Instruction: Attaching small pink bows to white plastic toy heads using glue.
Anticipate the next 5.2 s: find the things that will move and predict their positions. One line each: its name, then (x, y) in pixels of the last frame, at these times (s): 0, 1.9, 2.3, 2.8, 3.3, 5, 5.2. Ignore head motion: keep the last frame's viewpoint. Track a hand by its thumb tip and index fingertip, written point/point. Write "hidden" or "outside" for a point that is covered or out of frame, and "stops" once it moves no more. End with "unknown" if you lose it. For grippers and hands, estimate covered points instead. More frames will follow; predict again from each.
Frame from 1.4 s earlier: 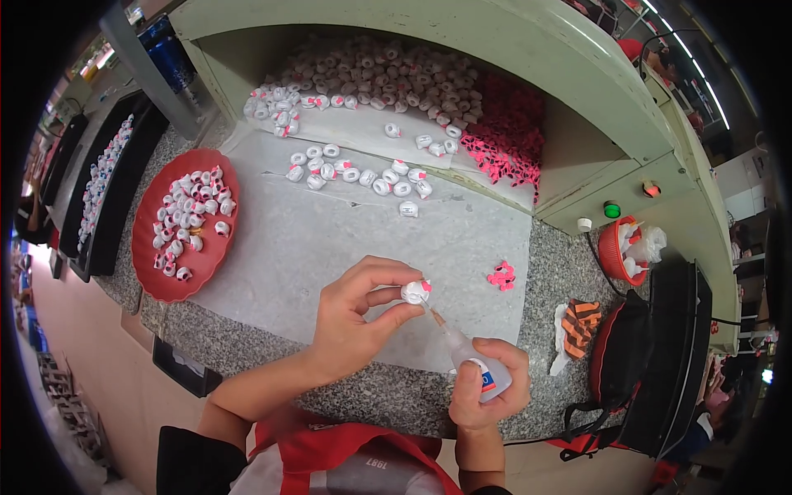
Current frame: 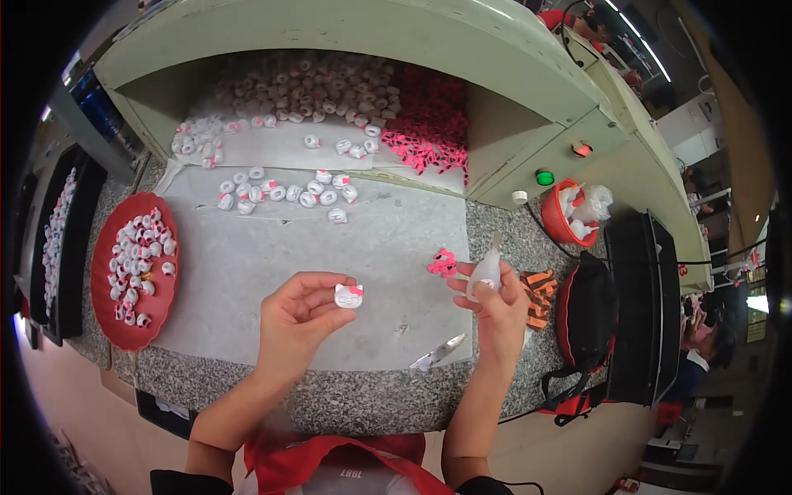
clear glue bottle with blue label: (485, 275) (415, 323) (427, 322) (423, 317) (543, 312) (431, 275) (418, 293)
orange and black striped cloth: (538, 298) (538, 298) (538, 298) (538, 298) (542, 287) (538, 245) (538, 245)
white plastic toy head: (349, 296) (366, 298) (378, 312) (374, 309) (378, 316) hidden hidden
white plastic toy head: (338, 215) (338, 215) (338, 215) (338, 215) (338, 215) (310, 243) (340, 288)
small pink bow: hidden (370, 304) (377, 305) (374, 303) (381, 322) hidden hidden
left hand: (348, 316)/(341, 280) (358, 306)/(361, 280) (367, 328)/(367, 300) (366, 323)/(366, 299) (367, 317)/(371, 304) (316, 242)/(320, 228) (328, 296)/(333, 265)
right hand: (481, 281)/(480, 264) (380, 310)/(387, 294) (382, 323)/(393, 303) (377, 314)/(388, 305) (522, 301)/(531, 298) (431, 277)/(448, 259) (403, 296)/(422, 269)

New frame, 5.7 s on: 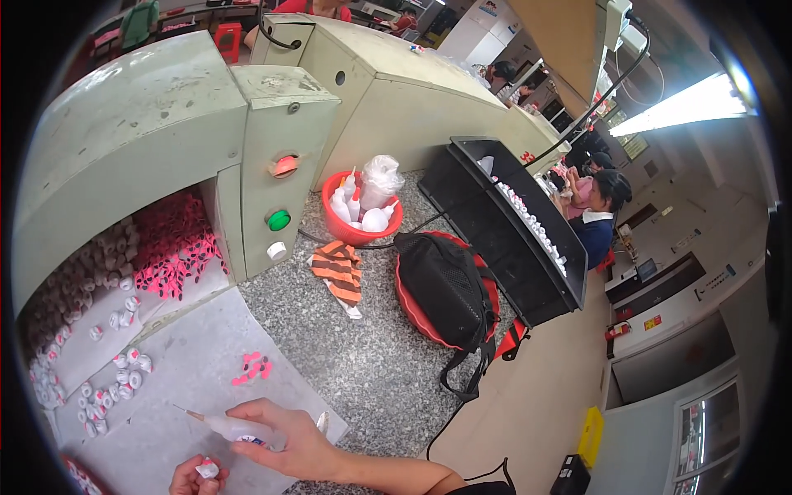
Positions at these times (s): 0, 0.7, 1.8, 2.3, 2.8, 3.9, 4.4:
clear glue bottle with blue label: (241, 429) outside outside outside outside (281, 364) (247, 385)
white plastic toy head: (208, 469) (190, 484) (192, 482) (195, 477) (197, 474) (200, 471) (200, 464)
left hand: (212, 475)/(202, 455) (210, 487)/(181, 464) (211, 483)/(186, 465) (213, 483)/(187, 459) (214, 483)/(188, 455) (213, 481)/(189, 452) (205, 474)/(185, 445)
right hand: (240, 447)/(232, 413) outside/(246, 478) outside/(242, 489) outside/(244, 482) outside/(251, 481) (263, 375)/(265, 357) (247, 389)/(253, 379)

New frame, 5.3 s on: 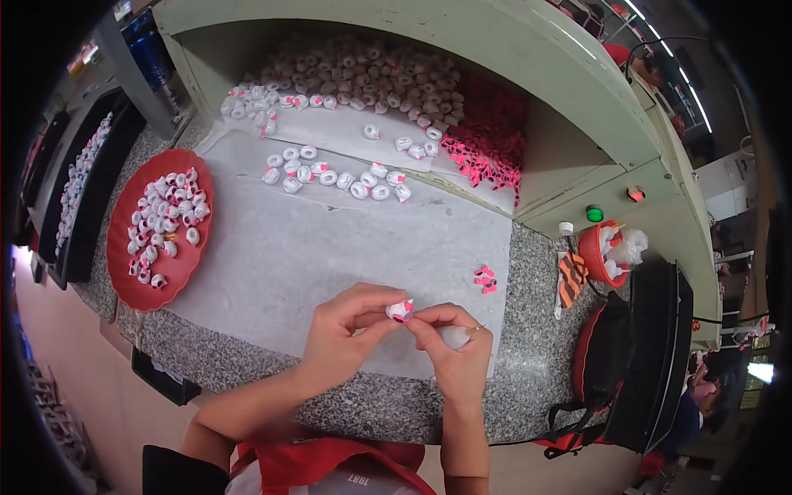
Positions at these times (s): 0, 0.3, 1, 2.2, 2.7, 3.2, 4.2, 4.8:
clear glue bottle with blue label: (455, 337) (449, 338) (443, 343) (448, 325) (441, 319) (432, 330) (447, 375) (444, 375)
white plastic toy head: (271, 176) (271, 176) (271, 176) (271, 176) (271, 176) (300, 207) (392, 298) (391, 301)
left hand: (393, 324)/(400, 294) (392, 325)/(403, 296) (390, 316)/(396, 286) (399, 329)/(395, 304) (393, 326)/(396, 297) (259, 178)/(254, 155) (384, 314)/(388, 284) (384, 317)/(393, 283)
right hand: (413, 322)/(421, 316) (409, 324)/(419, 311) (406, 327)/(420, 309) (416, 312)/(418, 312) (409, 310)/(408, 303) (398, 317)/(403, 308) (429, 372)/(450, 350) (429, 365)/(450, 347)

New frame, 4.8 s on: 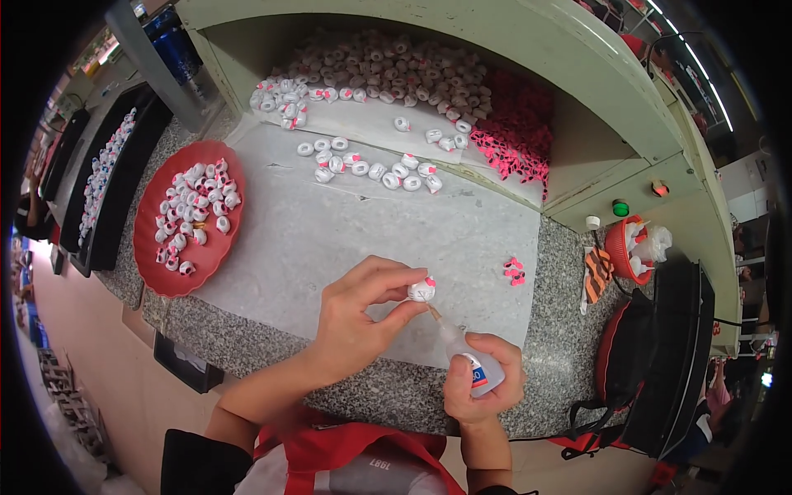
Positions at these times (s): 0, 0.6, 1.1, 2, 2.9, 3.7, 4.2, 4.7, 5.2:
clear glue bottle with blue label: (471, 364) (479, 363) (483, 362) (519, 284) (526, 308) (476, 324) (472, 324) (463, 331) (485, 322)
white plastic toy head: (422, 290) (421, 288) (418, 287) (432, 304) (427, 292) (433, 298) (434, 302) (429, 295) (441, 311)
small pink bow: hidden hidden hidden (499, 274) (482, 286) (437, 306) (437, 309) (429, 301) (440, 304)
left hand: (414, 305)/(424, 272) (412, 304)/(421, 268) (413, 308)/(418, 270) (423, 321)/(431, 289) (423, 307)/(428, 279) (422, 311)/(437, 285) (423, 312)/(438, 291) (418, 297)/(426, 271) (432, 330)/(433, 300)
right hand: (457, 354)/(479, 335) (460, 356)/(483, 335) (467, 356)/(485, 336) (511, 282)/(524, 275) (492, 293)/(496, 290) (435, 313)/(446, 296) (434, 315)/(444, 303) (429, 315)/(443, 292) (446, 315)/(457, 301)

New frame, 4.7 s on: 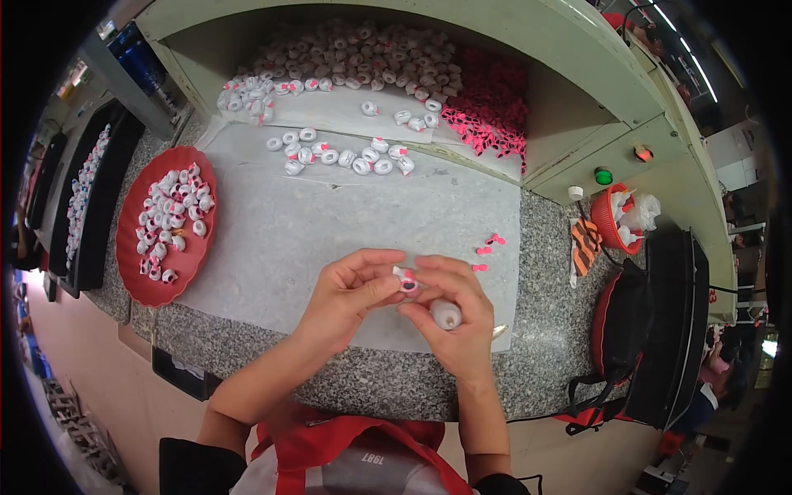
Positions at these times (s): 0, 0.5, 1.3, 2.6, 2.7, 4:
clear glue bottle with blue label: (445, 314) (468, 303) (416, 299) (462, 350) stops
white plastic toy head: (406, 280) (420, 296) (357, 293) hidden hidden hidden
white plastic toy head: (293, 167) (293, 167) (293, 167) (395, 274) stops
left hand: (396, 282)/(403, 255) (412, 316)/(411, 285) (334, 295)/(332, 272) (395, 292)/(394, 255) stops
right hand: (409, 300)/(420, 275) (426, 299)/(436, 284) (380, 299)/(387, 286) (439, 349)/(461, 323) stops

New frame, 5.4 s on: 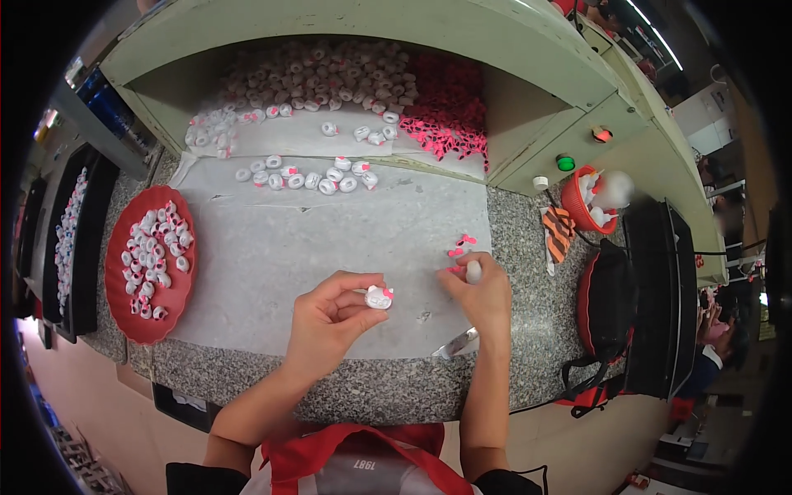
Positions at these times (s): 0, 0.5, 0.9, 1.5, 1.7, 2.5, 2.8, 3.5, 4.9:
clear glue bottle with blue label: (473, 271) (442, 312) (438, 317) (446, 315) (446, 309) (418, 304) (435, 295) (448, 345) (450, 348)
white plastic toy head: (260, 178) (260, 178) (260, 178) (260, 178) (260, 178) (300, 232) (332, 271) (362, 286) (369, 287)
small pink bow: (455, 269) (386, 301) (392, 303) (392, 295) (393, 297) hidden hidden hidden hidden
left hand: (381, 317)/(381, 279) (379, 308)/(385, 279) (379, 311)/(385, 278) (382, 313)/(376, 281) (385, 324)/(379, 292) (261, 186)/(257, 171) (341, 275)/(348, 239) (370, 302)/(365, 268) (370, 308)/(368, 270)
right hand: (464, 269)/(472, 255) (401, 303)/(408, 297) (396, 308)/(402, 294) (400, 308)/(409, 286) (400, 310)/(405, 294) (396, 306)/(405, 280) (426, 310)/(434, 284) (433, 340)/(444, 319) (433, 338)/(447, 318)

